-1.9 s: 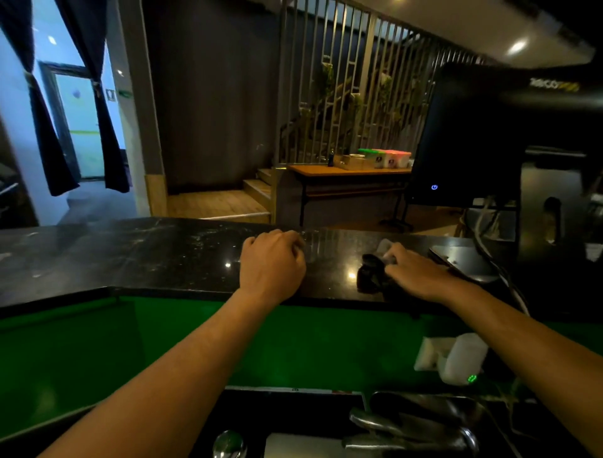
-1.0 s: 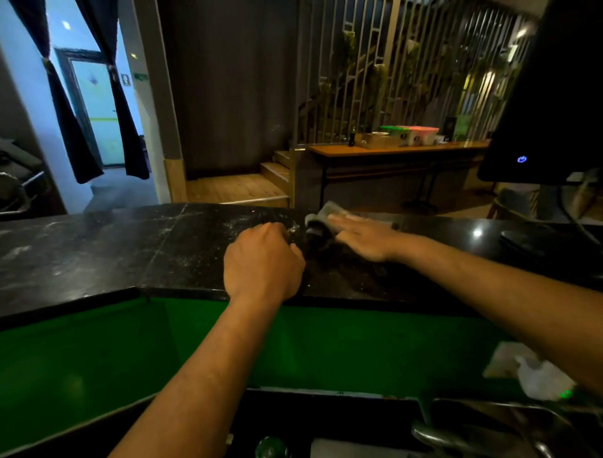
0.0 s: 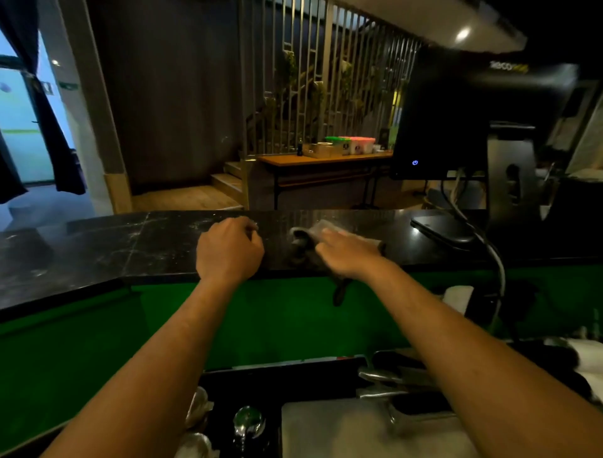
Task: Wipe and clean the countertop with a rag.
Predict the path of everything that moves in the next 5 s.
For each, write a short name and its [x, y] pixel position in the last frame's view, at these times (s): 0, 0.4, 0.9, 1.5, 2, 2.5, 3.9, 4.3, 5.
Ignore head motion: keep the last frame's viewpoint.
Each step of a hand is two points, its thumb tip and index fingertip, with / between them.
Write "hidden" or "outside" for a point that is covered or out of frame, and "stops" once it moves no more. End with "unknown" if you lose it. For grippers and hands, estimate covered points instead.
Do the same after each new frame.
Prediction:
grey cleaning rag: [328, 243] [283, 270] [264, 207] [275, 212] [268, 212] [270, 227] [221, 212] [224, 220] [176, 235]
left hand: [258, 231]/[257, 229] [182, 236]/[190, 234] [187, 231]/[187, 236] [188, 233]/[188, 238] [191, 234]/[190, 237] [188, 233]/[188, 237] [128, 237]/[128, 252] [126, 237]/[127, 250] [68, 248]/[82, 255]
right hand: [322, 242]/[320, 238] [284, 267]/[256, 251] [253, 207]/[261, 211] [268, 215]/[275, 219] [250, 213]/[265, 224] [262, 231]/[266, 231] [211, 215]/[216, 214] [215, 224]/[221, 214] [175, 240]/[170, 227]

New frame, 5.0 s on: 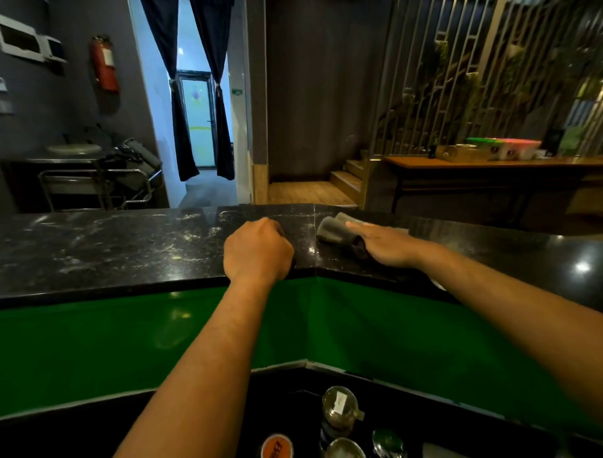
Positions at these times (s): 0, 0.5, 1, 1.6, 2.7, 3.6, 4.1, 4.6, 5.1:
grey cleaning rag: [351, 233] [331, 235] [318, 234] [320, 208] [356, 254] [301, 252] [308, 241] [311, 210] [311, 213]
left hand: [275, 232]/[281, 239] [278, 234]/[283, 241] [280, 233]/[284, 240] [280, 233]/[281, 238] [363, 226]/[362, 214] [311, 257]/[321, 238] [320, 250]/[328, 228] [323, 214]/[320, 204] [324, 220]/[322, 206]
right hand: [352, 238]/[344, 224] [338, 240]/[324, 224] [323, 243]/[308, 227] [320, 214]/[316, 207] [413, 253]/[415, 239] [350, 233]/[362, 221] [345, 228]/[355, 217] stops

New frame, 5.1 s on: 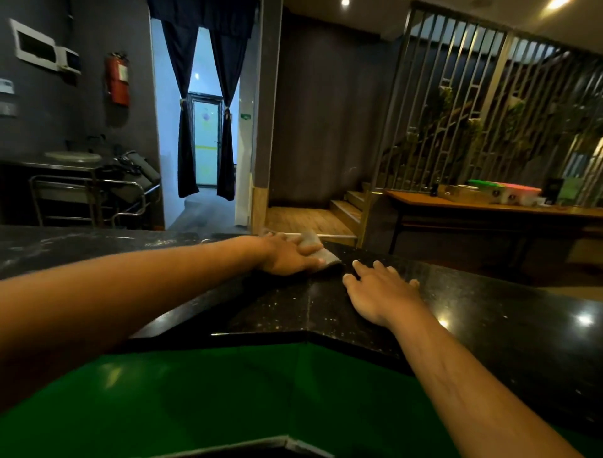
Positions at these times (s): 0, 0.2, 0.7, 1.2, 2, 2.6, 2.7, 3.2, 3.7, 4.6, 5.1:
grey cleaning rag: [308, 250] [282, 288] [219, 293] [228, 288] [251, 235] [180, 251] [191, 261] [131, 249] [165, 230] [201, 245] [212, 265]
left hand: [323, 261]/[321, 243] [293, 305]/[304, 273] [244, 309]/[249, 275] [237, 310]/[260, 275] [259, 238]/[248, 236] [207, 261]/[204, 240] [219, 277]/[219, 253] [157, 258]/[164, 237] [184, 232]/[181, 227] [90, 279]/[99, 265] [87, 278]/[107, 253]
right hand: [348, 273]/[356, 259] [351, 273]/[357, 259] [272, 287]/[279, 269] [276, 275]/[280, 256] [290, 266]/[297, 255] [286, 259]/[296, 261] [274, 261]/[287, 258] [200, 270]/[221, 257] [214, 268]/[222, 252] [168, 250]/[190, 232] [209, 265]/[214, 240]

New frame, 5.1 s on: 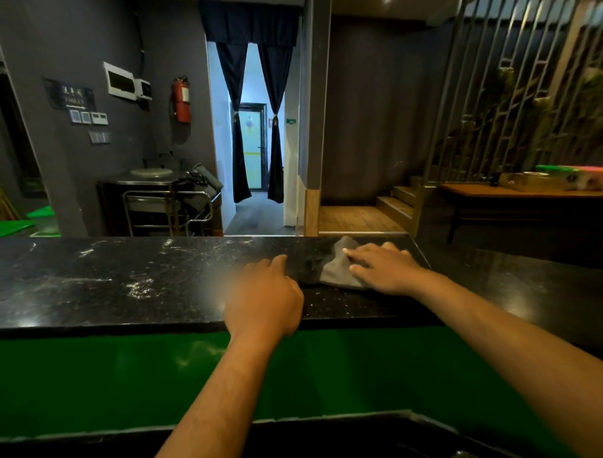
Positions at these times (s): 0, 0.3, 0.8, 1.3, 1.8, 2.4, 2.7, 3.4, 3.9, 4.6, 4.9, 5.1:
grey cleaning rag: [351, 263] [329, 281] [356, 289] [383, 271] [397, 241] [438, 292] [467, 279] [422, 256] [381, 279] [323, 257] [345, 244] [332, 263]
left hand: [285, 274]/[283, 255] [284, 277]/[286, 257] [294, 280]/[294, 277] [357, 286]/[338, 265] [357, 288]/[337, 264] [362, 286]/[342, 264] [428, 292]/[410, 267] [428, 287]/[407, 270] [328, 279]/[332, 255] [304, 284]/[303, 269] [309, 286]/[300, 278] [307, 287]/[298, 283]
right hand: [352, 263]/[346, 243] [315, 288]/[317, 264] [354, 288]/[346, 265] [379, 274]/[381, 265] [386, 237]/[391, 239] [437, 295]/[421, 276] [467, 283]/[454, 267] [418, 257]/[413, 248] [379, 284]/[376, 272] [323, 256]/[317, 246] [333, 245]/[336, 244] [332, 265]/[326, 253]

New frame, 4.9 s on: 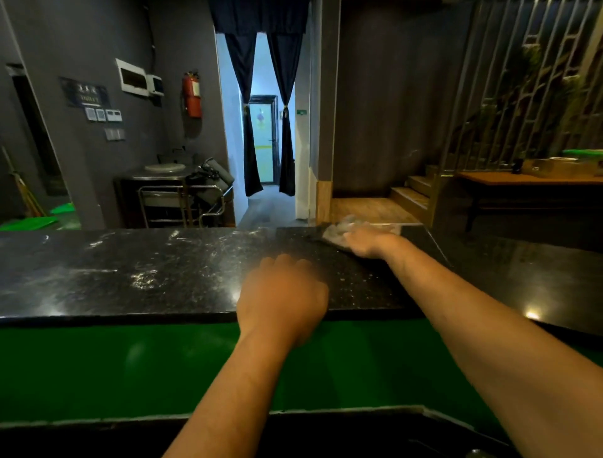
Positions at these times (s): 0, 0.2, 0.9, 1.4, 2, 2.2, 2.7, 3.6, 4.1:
grey cleaning rag: [353, 233] [340, 253] [356, 266] [326, 287] [294, 275] [278, 247] [296, 234] [246, 283] [202, 284]
left hand: [313, 276]/[305, 268] [311, 278]/[303, 274] [272, 274]/[276, 253] [325, 243]/[332, 234] [320, 287]/[326, 260] [305, 259]/[305, 235] [313, 239]/[314, 226] [269, 285]/[281, 261] [214, 292]/[238, 263]
right hand: [341, 234]/[345, 233] [339, 255]/[333, 243] [347, 267]/[355, 256] [373, 268]/[366, 251] [360, 261]/[361, 252] [348, 255]/[359, 251] [354, 251]/[357, 247] [333, 249]/[337, 241] [274, 261]/[293, 247]

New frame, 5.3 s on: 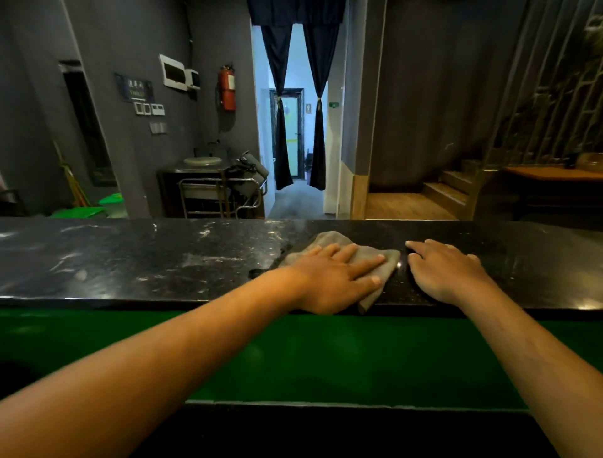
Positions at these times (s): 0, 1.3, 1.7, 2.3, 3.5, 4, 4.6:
grey cleaning rag: [343, 267] [276, 223] [300, 238] [281, 247] [361, 231] [346, 229] [319, 268]
left hand: [373, 275]/[377, 249] [295, 224]/[292, 212] [310, 245]/[320, 225] [311, 255]/[315, 235] [402, 229]/[383, 219] [381, 224]/[363, 214] [376, 263]/[354, 245]
right hand: [411, 251]/[408, 238] [346, 252]/[340, 237] [347, 250]/[339, 236] [350, 251]/[344, 239] [454, 249]/[443, 236] [456, 248]/[448, 236] [392, 262]/[397, 247]

